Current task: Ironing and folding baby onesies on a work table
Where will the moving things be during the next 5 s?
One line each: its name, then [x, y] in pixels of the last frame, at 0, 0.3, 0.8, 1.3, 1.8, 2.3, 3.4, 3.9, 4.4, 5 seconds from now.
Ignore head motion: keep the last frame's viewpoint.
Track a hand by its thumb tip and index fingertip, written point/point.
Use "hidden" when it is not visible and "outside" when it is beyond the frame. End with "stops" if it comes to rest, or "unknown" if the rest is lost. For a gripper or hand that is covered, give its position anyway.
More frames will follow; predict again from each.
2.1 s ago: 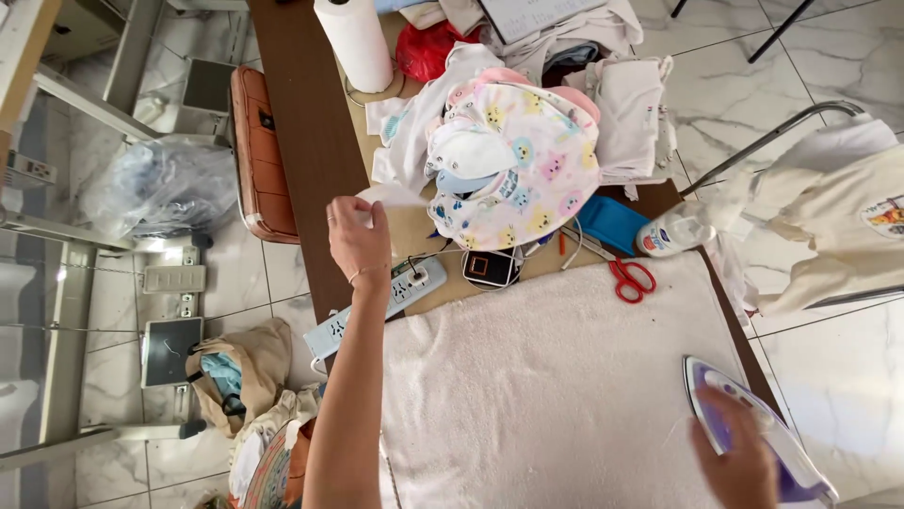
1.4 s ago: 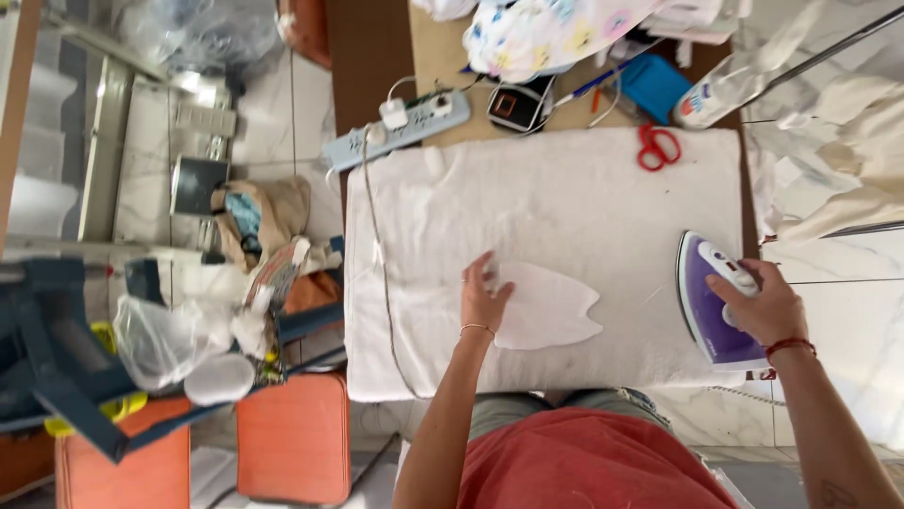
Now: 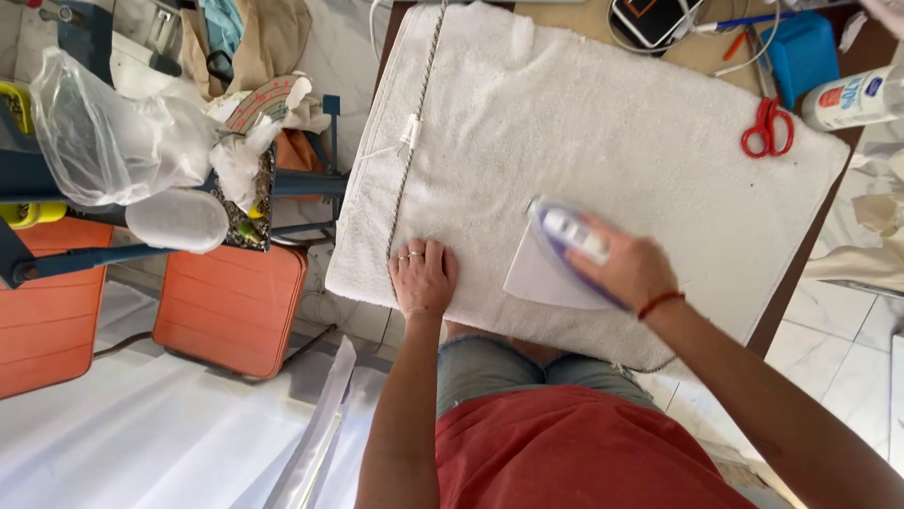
purple and white steam iron: [579, 254] [557, 270] [558, 276] [591, 260] [640, 256] [718, 303] [648, 270] [639, 271] [616, 260] [570, 227]
small white baby hat with red lettering: [544, 276] [544, 276] [544, 276] [544, 276] [544, 276] [586, 261] [583, 227] [583, 221] [577, 200] [638, 210]
left hand: [446, 250]/[434, 261] [447, 250]/[436, 261] [447, 248]/[437, 259] [446, 249]/[436, 258] [519, 264]/[510, 253] [538, 263]/[519, 245] [540, 266]/[524, 256] [562, 203]/[546, 189] [544, 235]/[531, 228] [470, 229]/[457, 237]
right hand: [568, 265]/[579, 225] [542, 289]/[545, 248] [546, 303]/[537, 260] [586, 266]/[595, 225] [631, 252]/[648, 218] [714, 288]/[733, 265] [637, 261]/[660, 231] [629, 266]/[652, 235] [606, 247]/[625, 222] [556, 216]/[577, 192]

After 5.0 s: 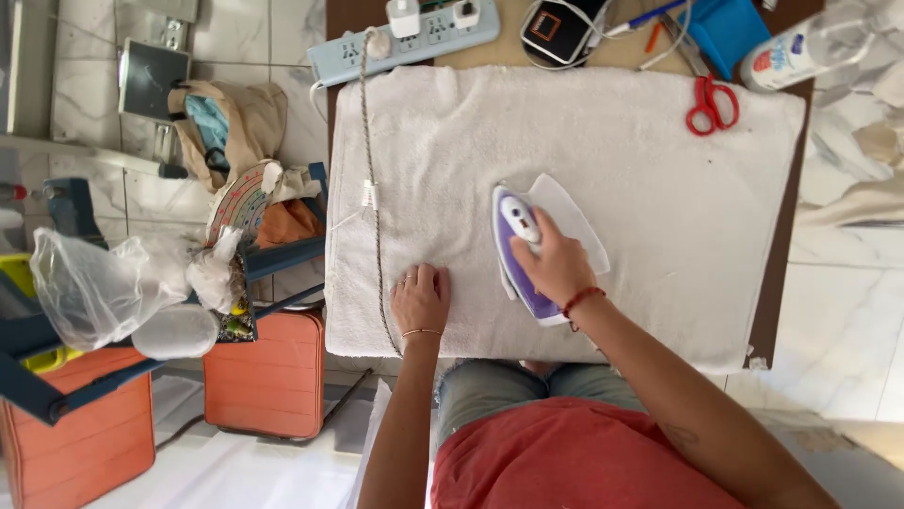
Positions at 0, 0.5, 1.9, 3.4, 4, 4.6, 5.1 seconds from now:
purple and white steam iron: [525, 254] [523, 272] [548, 214] [643, 297] [715, 299] [719, 296] [591, 270]
left hand: [442, 273]/[432, 284] [442, 275]/[435, 285] [441, 273]/[435, 283] [475, 256]/[467, 244] [545, 285]/[541, 244] [567, 313]/[559, 270] [463, 286]/[437, 258]
right hand: [507, 250]/[526, 219] [506, 268]/[518, 232] [532, 228]/[528, 197] [626, 337]/[600, 303] [710, 299]/[718, 265] [712, 286]/[721, 253] [581, 288]/[582, 234]

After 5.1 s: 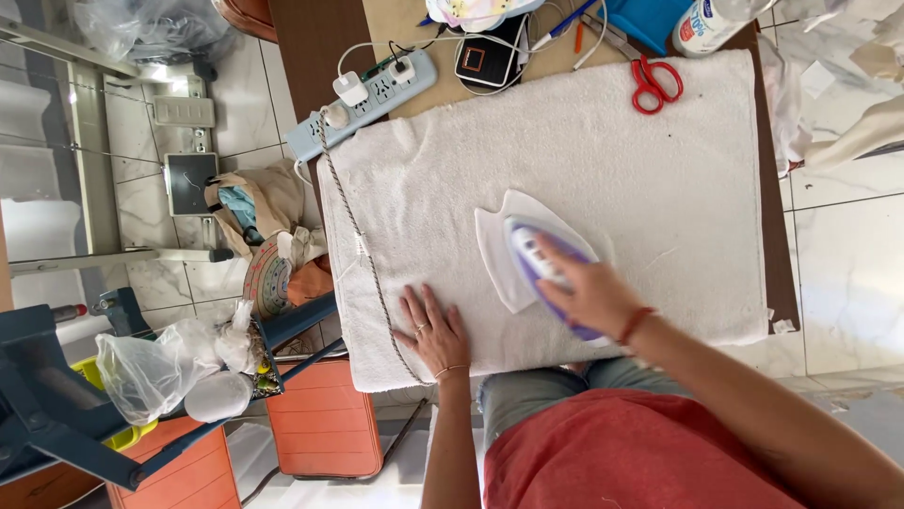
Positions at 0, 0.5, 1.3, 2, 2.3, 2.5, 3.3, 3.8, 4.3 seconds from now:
purple and white steam iron: [554, 271] [518, 273] [535, 279] [584, 262] [668, 279] [706, 280] [691, 242] [683, 226] hidden
small white baby hat with red lettering: [508, 252] [508, 252] [508, 252] [508, 252] [508, 252] [533, 264] outside outside outside
left hand: [455, 306]/[426, 285] [451, 307]/[424, 284] [451, 307]/[425, 285] [453, 310]/[426, 287] [460, 308]/[457, 286] [501, 283]/[476, 275] outside outside outside
right hand: [548, 290]/[539, 239] [501, 280]/[495, 242] [516, 291]/[503, 250] [573, 262]/[565, 226] [661, 278]/[664, 240] [706, 268]/[710, 233] [699, 249]/[717, 212] [695, 233]/[716, 197] unknown

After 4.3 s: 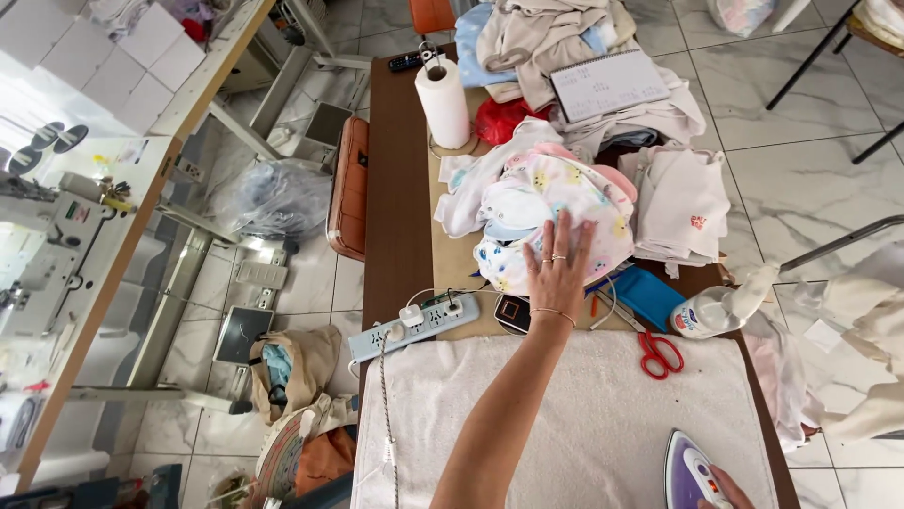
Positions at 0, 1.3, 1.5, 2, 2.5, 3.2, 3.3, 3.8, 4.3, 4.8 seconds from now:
white baby onesie with bear print: [473, 187] [422, 117] [334, 188] outside outside [542, 477] [526, 454] [544, 486] [544, 476] [539, 454]
left hand: [573, 265]/[587, 222] [410, 101]/[389, 77] [430, 204]/[431, 181] [545, 499]/[563, 480] outside [464, 485]/[438, 462] [452, 463]/[427, 447] outside outside [509, 481]/[493, 468]

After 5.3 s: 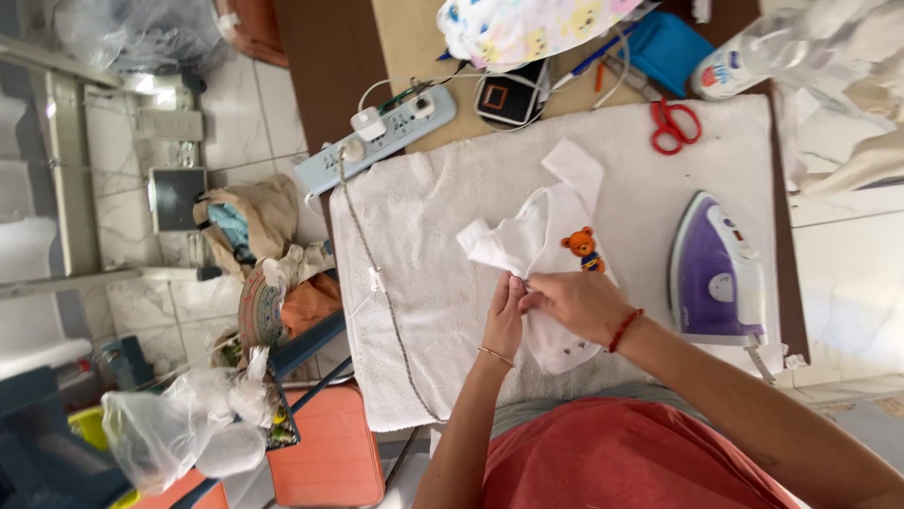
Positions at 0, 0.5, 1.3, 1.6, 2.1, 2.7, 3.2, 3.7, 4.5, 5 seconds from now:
white baby onesie with bear print: [554, 262] [585, 280] [604, 357] [648, 340] [562, 261] [567, 262] [551, 257] [567, 271] [584, 247] [575, 261]
left hand: [517, 281]/[528, 279] [579, 320]/[561, 350] [564, 399]/[573, 387] [497, 368]/[498, 388] [524, 302]/[517, 307] [506, 260]/[492, 233] [494, 302]/[492, 290] [583, 369]/[572, 361] [596, 328]/[595, 274] [514, 278]/[522, 255]
right hand: [525, 297]/[534, 295] [586, 367]/[597, 363] [649, 428]/[657, 442] [855, 291]/[852, 280] [699, 214]/[705, 212] [611, 289]/[607, 282] [591, 281]/[598, 285] [621, 284]/[645, 274] [622, 295]/[627, 288] [726, 278]/[764, 263]

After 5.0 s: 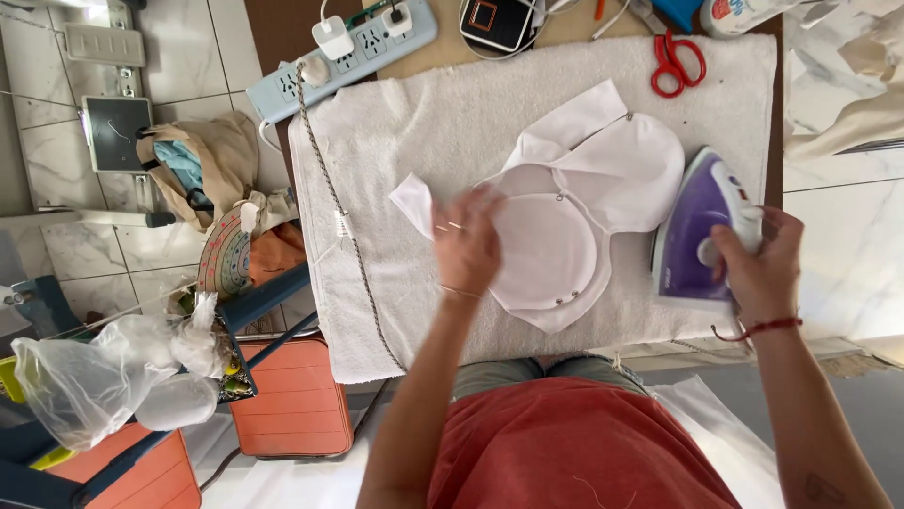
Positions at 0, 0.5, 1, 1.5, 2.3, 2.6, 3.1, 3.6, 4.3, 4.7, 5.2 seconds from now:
purple and white steam iron: [706, 230] [524, 243] [523, 265] [505, 241] [494, 281] [500, 234] [495, 258] [726, 301] [771, 275] stops
white baby onesie with bear print: [558, 212] [555, 203] [541, 207] [545, 205] [544, 207] [550, 204] [553, 209] [555, 227] [556, 219] [573, 327] [506, 261]
left hand: [491, 229]/[502, 204] [444, 223]/[431, 226] [429, 222]/[419, 229] [422, 219]/[413, 230] [418, 217]/[414, 227] [419, 218]/[415, 226] [423, 216]/[416, 225] [457, 243]/[452, 221] [532, 164]/[541, 153] [500, 293]/[491, 288] [526, 192]/[508, 185]
right hand: [712, 236]/[751, 222] [516, 268]/[506, 232] [523, 285]/[508, 248] [509, 258]/[500, 220] [501, 298]/[490, 256] [513, 258]/[498, 219] [494, 277]/[488, 235] [711, 292]/[729, 256] [654, 150]/[665, 146] [670, 342]/[658, 286] [637, 258]/[631, 239]

